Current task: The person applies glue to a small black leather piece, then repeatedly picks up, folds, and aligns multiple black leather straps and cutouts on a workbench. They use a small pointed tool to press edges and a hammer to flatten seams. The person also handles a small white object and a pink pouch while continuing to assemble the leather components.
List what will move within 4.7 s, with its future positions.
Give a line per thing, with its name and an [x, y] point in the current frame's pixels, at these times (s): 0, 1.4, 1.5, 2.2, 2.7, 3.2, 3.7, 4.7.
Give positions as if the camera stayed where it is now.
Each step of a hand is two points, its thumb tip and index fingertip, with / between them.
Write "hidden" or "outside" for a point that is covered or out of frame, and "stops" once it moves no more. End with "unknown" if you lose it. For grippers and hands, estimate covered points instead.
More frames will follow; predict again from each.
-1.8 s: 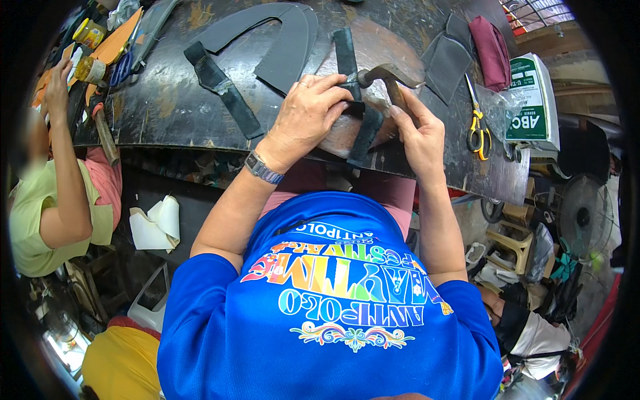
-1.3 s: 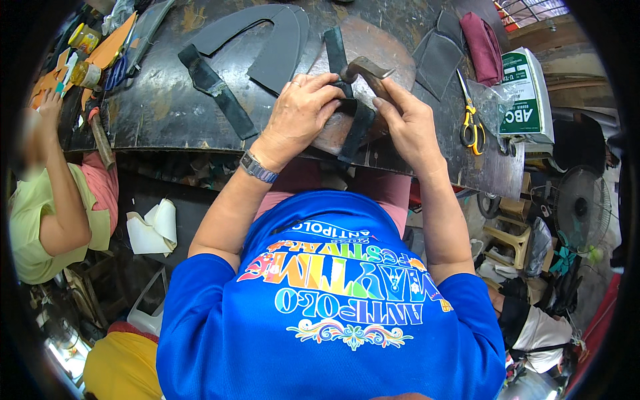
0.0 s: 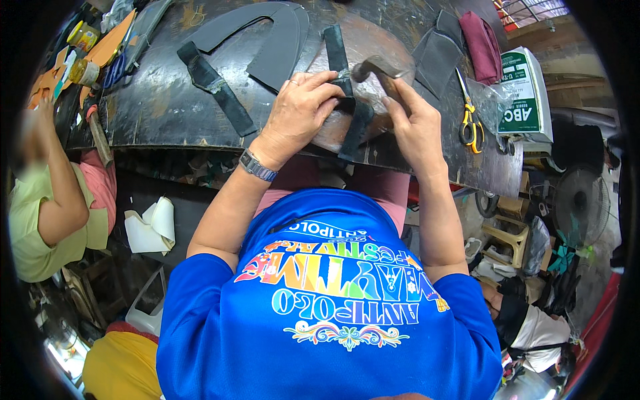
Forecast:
wooden-handled hammer: [392, 90] [397, 92] [395, 93] [386, 87] [396, 86] [385, 93] [408, 113] [408, 119]
right hand: [387, 101]/[390, 80] [391, 103]/[395, 82] [391, 104]/[394, 83] [384, 96]/[382, 77] [386, 94]/[387, 74] [376, 102]/[381, 80] [402, 122]/[406, 101] [397, 128]/[403, 107]

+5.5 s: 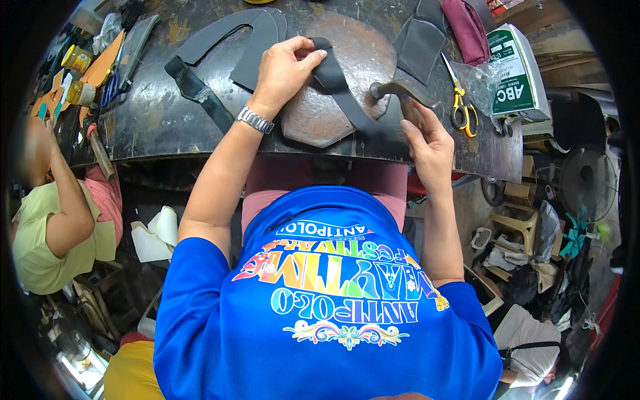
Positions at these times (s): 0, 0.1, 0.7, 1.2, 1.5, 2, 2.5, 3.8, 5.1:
wooden-handled hammer: [410, 112] [403, 104] [389, 94] [429, 119] [426, 123] [434, 128] [434, 128] [429, 118] [385, 93]
black leather strap: [335, 82] [335, 82] [334, 81] [336, 82] [344, 48] [341, 12] [318, 18] stops
black leather strap: [200, 93] [200, 93] [200, 93] [200, 93] [200, 93] [200, 93] [204, 95] [323, 102] [317, 104]
left hand: [320, 51]/[312, 46] [322, 57]/[315, 51] [319, 51]/[309, 47] [328, 60]/[320, 46] [335, 30]/[322, 4] [336, 3]/outside [194, 78]/[181, 73] [321, 88]/[317, 63] [310, 96]/[317, 90]
right hand: [404, 122]/[409, 105] [397, 116]/[402, 99] [381, 107]/[386, 85] [423, 126]/[431, 108] [409, 117]/[420, 94] [361, 110]/[371, 79] [360, 110]/[368, 80] [434, 136]/[440, 115] [373, 105]/[379, 78]

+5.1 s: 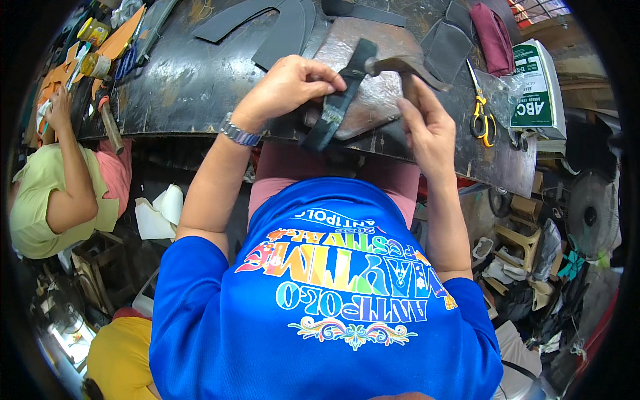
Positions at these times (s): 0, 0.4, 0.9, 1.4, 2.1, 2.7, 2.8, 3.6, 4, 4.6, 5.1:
wooden-handled hammer: [413, 93] [427, 103] [391, 118] [448, 127] hidden hidden hidden [443, 140] stops
black leather strap: [350, 10] [350, 10] [350, 10] [350, 10] [341, 6] [359, 39] [352, 22] [298, 73] [237, 107] [242, 100] [218, 126]
black leather strap: [340, 95] [351, 86] [353, 85] [336, 77] [276, 58] [295, 72] [296, 74] [264, 80] [209, 151] [195, 153] [181, 148]
left hand: [334, 87]/[342, 82] [345, 78]/[356, 61] [345, 81]/[356, 62] [316, 81]/[329, 59] [255, 50]/[256, 44] [280, 63]/[284, 49] [283, 63]/[287, 48] [273, 77]/[277, 61] [241, 120]/[221, 98] [217, 124]/[219, 106] [199, 133]/[216, 108]
right hand: [398, 103]/[406, 77] [411, 116]/[414, 94] [383, 126]/[385, 100] [441, 135]/[462, 114] [366, 15]/outside [364, 31]/[368, 3] [358, 16]/outside [320, 94]/[312, 55] [270, 124]/[247, 78] [261, 96]/[250, 57] [248, 137]/[218, 95]

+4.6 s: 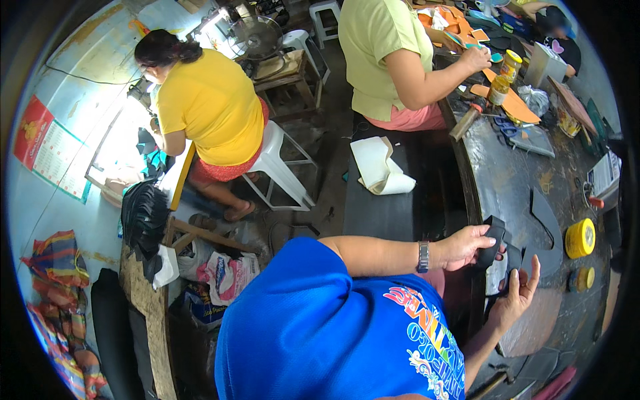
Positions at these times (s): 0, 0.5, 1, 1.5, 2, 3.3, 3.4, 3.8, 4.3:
black leather strap: [510, 258] [500, 247] [501, 307] [504, 345] [507, 350] [572, 333] [573, 336] [573, 347] hidden
black leather strap: [491, 242] [498, 244] [501, 304] [505, 342] [507, 347] [574, 329] [575, 332] hidden [567, 368]
left hand: [493, 241]/[502, 238] [490, 230]/[504, 240] [509, 284]/[517, 292] [524, 326]/[534, 323] [533, 301]/[536, 303] [495, 309]/[502, 315] stops
right hand: [514, 271]/[534, 255] [495, 274]/[520, 249] [490, 326]/[524, 314] [482, 364]/[511, 361] [488, 385]/[511, 376] [570, 338]/[576, 337] [571, 344]/[578, 343] unknown

